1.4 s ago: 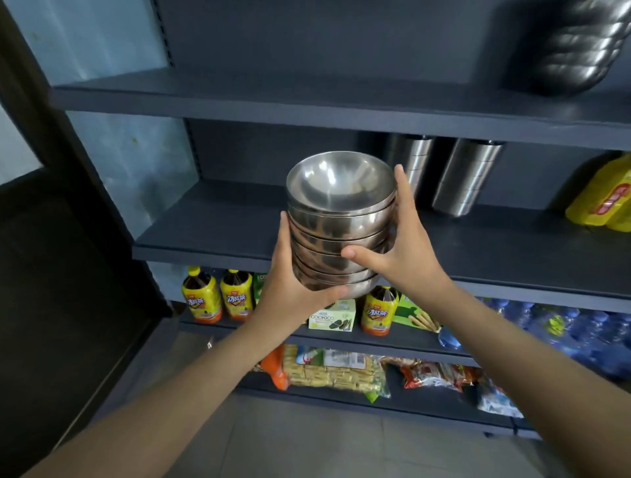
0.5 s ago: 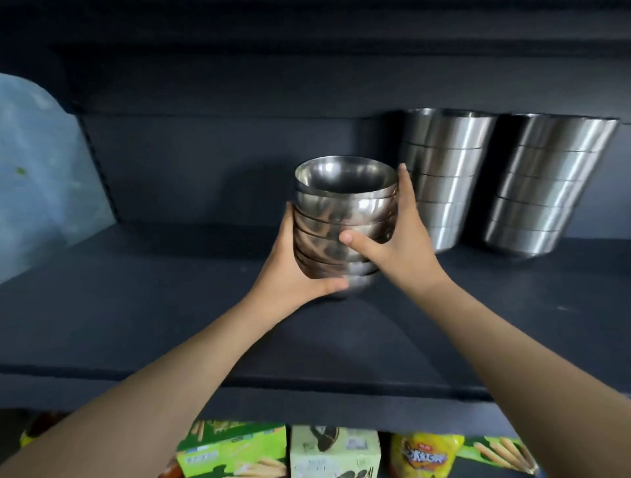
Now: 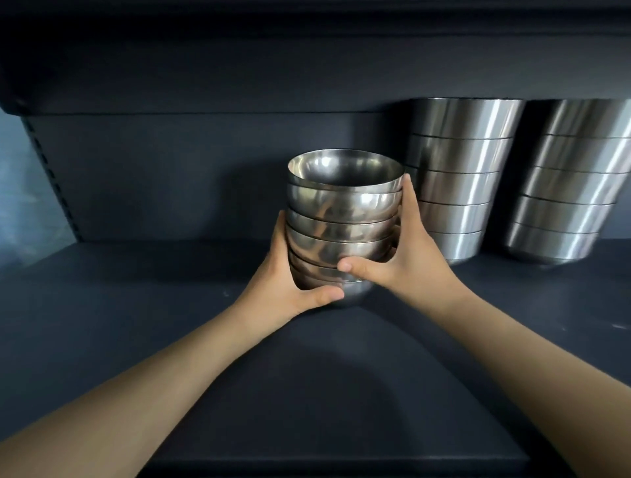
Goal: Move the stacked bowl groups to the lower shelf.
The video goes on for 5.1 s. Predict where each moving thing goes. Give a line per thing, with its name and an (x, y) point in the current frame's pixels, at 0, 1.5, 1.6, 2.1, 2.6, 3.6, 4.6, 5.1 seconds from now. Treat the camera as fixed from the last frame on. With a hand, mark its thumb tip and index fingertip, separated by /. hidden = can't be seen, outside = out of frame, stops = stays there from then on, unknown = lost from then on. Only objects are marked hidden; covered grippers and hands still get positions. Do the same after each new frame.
stack of six small steel bowls: (343, 225) (334, 196) (336, 197) (332, 198) (330, 200) (328, 202) stops
left hand: (346, 294)/(306, 209) (321, 245)/(306, 208) (320, 246)/(306, 211) (318, 237)/(307, 227) (315, 219)/(312, 213) (321, 218)/(307, 205) (321, 184)/(318, 166) (319, 198)/(326, 197)
right hand: (330, 264)/(402, 168) (329, 239)/(344, 195) (332, 237)/(346, 198) (326, 237)/(341, 202) (327, 224)/(328, 215) (316, 200)/(333, 192) (317, 190)/(336, 163) (331, 189)/(333, 178)

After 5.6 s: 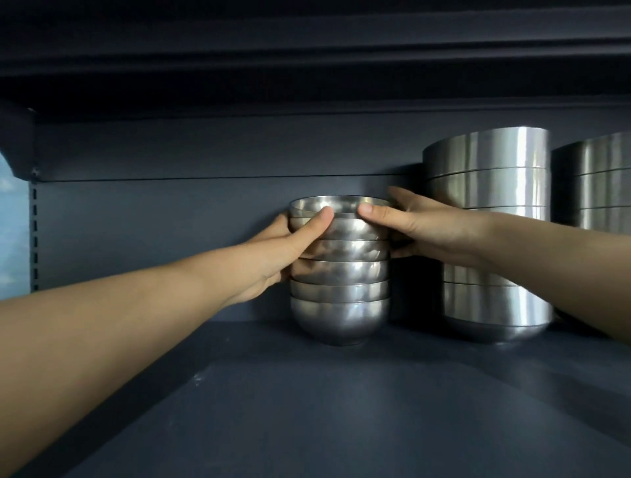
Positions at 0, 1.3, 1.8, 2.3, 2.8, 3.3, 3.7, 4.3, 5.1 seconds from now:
stack of six small steel bowls: (339, 268) (340, 269) (335, 249) stops
left hand: (335, 214)/(326, 216) (314, 177)/(300, 205) (292, 224)/(287, 228) (321, 309)/(303, 301) unknown
right hand: (354, 215)/(364, 196) (342, 187)/(368, 191) (380, 215)/(392, 202) (438, 322)/(432, 280) unknown

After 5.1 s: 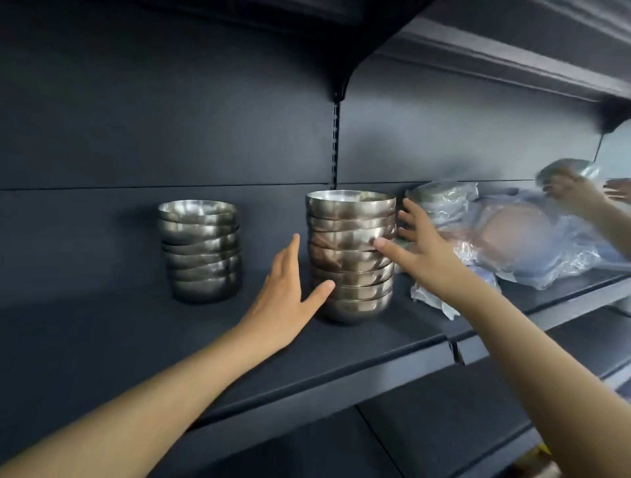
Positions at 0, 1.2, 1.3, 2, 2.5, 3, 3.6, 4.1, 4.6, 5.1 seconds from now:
stack of seven steel bowls: (351, 256) (336, 246) (316, 249) hidden hidden hidden hidden outside outside outside
left hand: (333, 278)/(297, 227) (351, 295)/(297, 225) (332, 300)/(273, 226) unknown
right hand: (372, 241)/(403, 196) (345, 239)/(374, 187) (323, 240)/(356, 181) unknown

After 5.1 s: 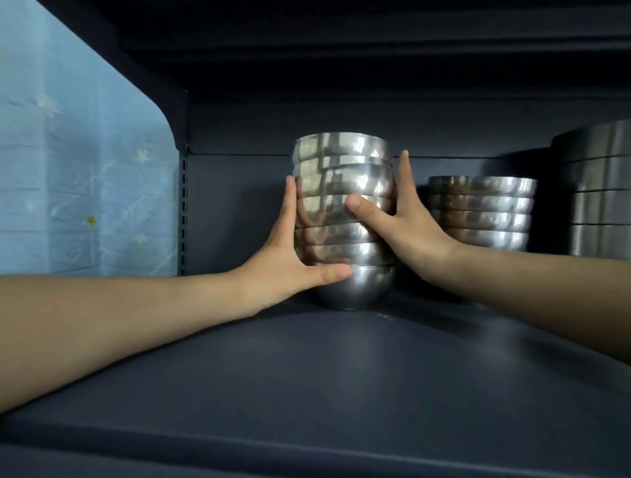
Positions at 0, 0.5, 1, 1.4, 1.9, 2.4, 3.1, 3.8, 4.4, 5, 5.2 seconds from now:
left hand: (349, 270)/(286, 174) (348, 265)/(281, 169) (345, 262)/(290, 178) (341, 259)/(291, 181) (333, 251)/(329, 233) (331, 248)/(332, 224) (332, 242)/(329, 230) (331, 239)/(333, 227) (330, 204)/(331, 208) (327, 205)/(333, 214) (327, 211)/(332, 220)
right hand: (347, 198)/(403, 145) (351, 223)/(392, 136) (342, 234)/(387, 153) (341, 235)/(392, 154) (340, 242)/(361, 199) (349, 236)/(363, 203) (350, 238)/(360, 198) (342, 242)/(356, 214) (346, 223)/(362, 203) (353, 219)/(365, 188) (348, 226)/(361, 195)

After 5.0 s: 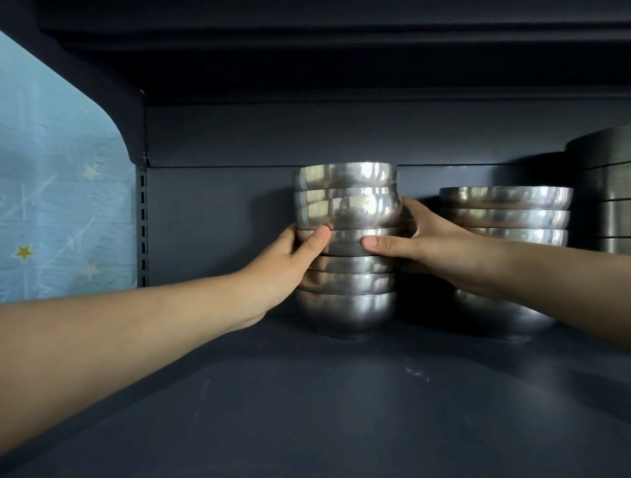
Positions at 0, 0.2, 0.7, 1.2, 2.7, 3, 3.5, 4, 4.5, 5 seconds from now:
left hand: (325, 227)/(331, 236) (326, 234)/(332, 245) (329, 236)/(332, 239) (353, 212)/(334, 214) (353, 249)/(311, 194) (357, 243)/(317, 197) (340, 235)/(312, 215) (333, 190)/(301, 194) (346, 177)/(332, 186) (355, 175)/(325, 196)
right hand: (364, 246)/(368, 203) (356, 254)/(362, 212) (352, 261)/(357, 230) (349, 186)/(360, 177) (349, 228)/(342, 207) (355, 222)/(356, 195) (354, 216)/(355, 210) (358, 195)/(355, 198) (352, 167)/(355, 186) (359, 165)/(361, 166)

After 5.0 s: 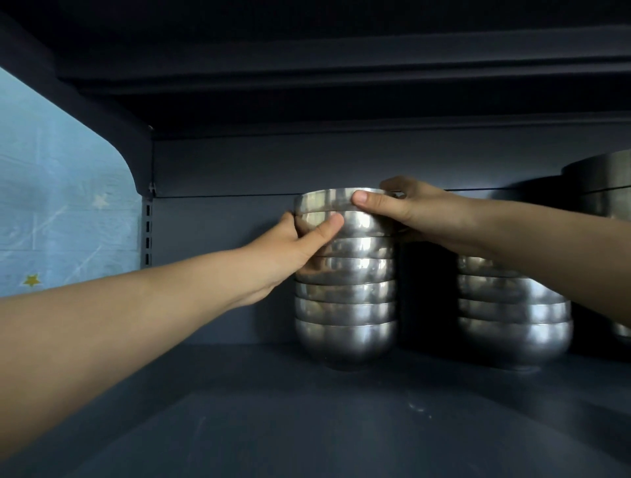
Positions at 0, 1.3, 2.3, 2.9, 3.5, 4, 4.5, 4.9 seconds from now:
stack of seven steel bowls: (345, 278) (345, 281) (347, 278) (347, 265) stops
left hand: (352, 206)/(325, 223) (346, 268)/(327, 248) (354, 266)/(321, 253) (355, 334)/(333, 307) (395, 276)/(361, 261) unknown
right hand: (356, 197)/(360, 194) (350, 259)/(359, 226) (360, 238)/(377, 221) (423, 304)/(437, 280) (490, 285)/(473, 252) unknown

